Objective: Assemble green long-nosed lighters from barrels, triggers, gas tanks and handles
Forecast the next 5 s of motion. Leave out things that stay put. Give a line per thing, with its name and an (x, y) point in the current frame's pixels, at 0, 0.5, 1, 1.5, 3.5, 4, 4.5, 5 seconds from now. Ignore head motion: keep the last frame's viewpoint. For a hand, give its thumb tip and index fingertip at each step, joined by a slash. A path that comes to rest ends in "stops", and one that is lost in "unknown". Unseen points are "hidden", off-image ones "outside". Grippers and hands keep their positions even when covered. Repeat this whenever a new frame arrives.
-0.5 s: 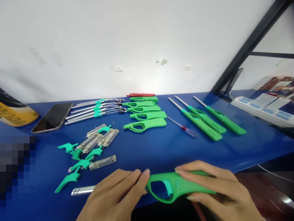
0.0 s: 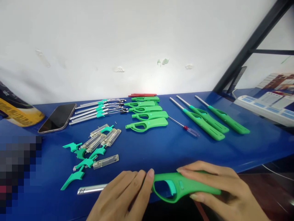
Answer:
green long-nosed lighter: (161, 186) (160, 176) (160, 184) (159, 184) (143, 169) (148, 163) stops
left hand: (137, 192)/(152, 176) (136, 184)/(149, 163) unknown
right hand: (191, 191)/(182, 172) (192, 177)/(183, 167) (184, 198)/(177, 183) (184, 186)/(171, 175) (182, 167)/(174, 153) (185, 153)/(179, 153) (179, 159)/(173, 147) (179, 158)/(173, 147)

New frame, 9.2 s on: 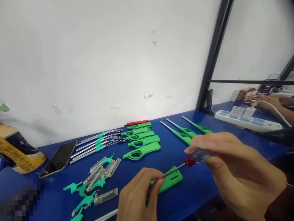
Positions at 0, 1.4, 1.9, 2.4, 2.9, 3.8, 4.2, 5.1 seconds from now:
green long-nosed lighter: (145, 196) (146, 191) (147, 190) (146, 192) (147, 195) stops
small screwdriver with red and clear handle: (188, 162) (187, 152) (188, 152) (184, 155) (183, 155) (181, 155) (184, 155) (181, 155)
left hand: (160, 177)/(166, 181) (168, 168)/(177, 174) (170, 168)/(179, 173) (168, 185)/(176, 170) (164, 188)/(173, 173) (164, 189)/(172, 174) stops
right hand: (199, 152)/(200, 146) (187, 144)/(182, 144) (186, 146)/(180, 143) (181, 147)/(172, 140) (181, 148)/(174, 140) (179, 152)/(172, 143) (183, 147)/(175, 140) (178, 152)/(173, 144)

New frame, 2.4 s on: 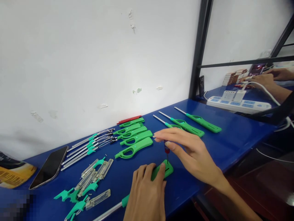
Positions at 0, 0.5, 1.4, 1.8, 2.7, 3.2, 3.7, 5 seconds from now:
small screwdriver with red and clear handle: (167, 152) (166, 153) (164, 153) (167, 152) (164, 153) (166, 152) (165, 151) (200, 144)
left hand: (159, 181)/(166, 164) (155, 184)/(163, 168) (156, 184)/(162, 168) (156, 185)/(163, 169) (154, 186)/(163, 168) (155, 186)/(163, 168) (155, 186)/(163, 167) (155, 189)/(166, 173)
right hand: (165, 143)/(154, 138) (165, 144)/(155, 138) (163, 150)/(153, 142) (167, 144)/(157, 138) (163, 149)/(155, 142) (158, 152)/(157, 143) (164, 149)/(156, 146) (202, 138)/(193, 142)

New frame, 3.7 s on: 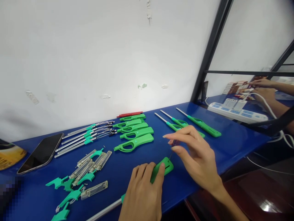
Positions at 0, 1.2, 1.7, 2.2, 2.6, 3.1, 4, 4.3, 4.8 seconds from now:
green long-nosed lighter: (136, 188) (138, 189) (144, 180) (162, 147) (171, 130) (163, 129) stops
small screwdriver with red and clear handle: (173, 147) (216, 142) (205, 190) (201, 158) (199, 142) (168, 144) (159, 158) stops
left hand: (154, 182)/(164, 164) (156, 184)/(168, 170) unknown
right hand: (172, 145)/(165, 140) (217, 136)/(210, 139) (184, 193)/(176, 178) unknown

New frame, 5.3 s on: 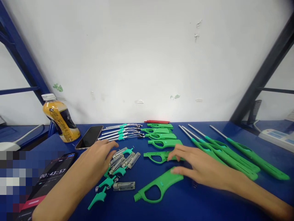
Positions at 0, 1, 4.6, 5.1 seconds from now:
green handle cover half with switch: (160, 185) (153, 167) stops
green hollow handle half: (163, 157) (165, 159) (168, 207) (170, 207)
metal barrel with teal collar and wires: (120, 138) (120, 138) (127, 207) (129, 207)
left hand: (114, 149)/(117, 148) (122, 142)/(122, 135) unknown
right hand: (171, 171)/(168, 163) (178, 164)/(165, 153) (185, 216)/(177, 213) (184, 217)/(178, 215)

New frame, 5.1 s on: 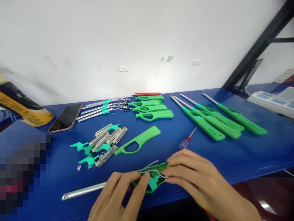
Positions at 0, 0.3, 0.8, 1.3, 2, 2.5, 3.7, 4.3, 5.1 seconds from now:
right hand: (169, 181)/(163, 180) (170, 180)/(163, 180) (171, 177)/(165, 181) (172, 178)/(165, 180) (170, 178)/(164, 180) (168, 178)/(166, 183) (168, 179)/(165, 181) (166, 173)/(167, 182) (164, 175)/(165, 183)

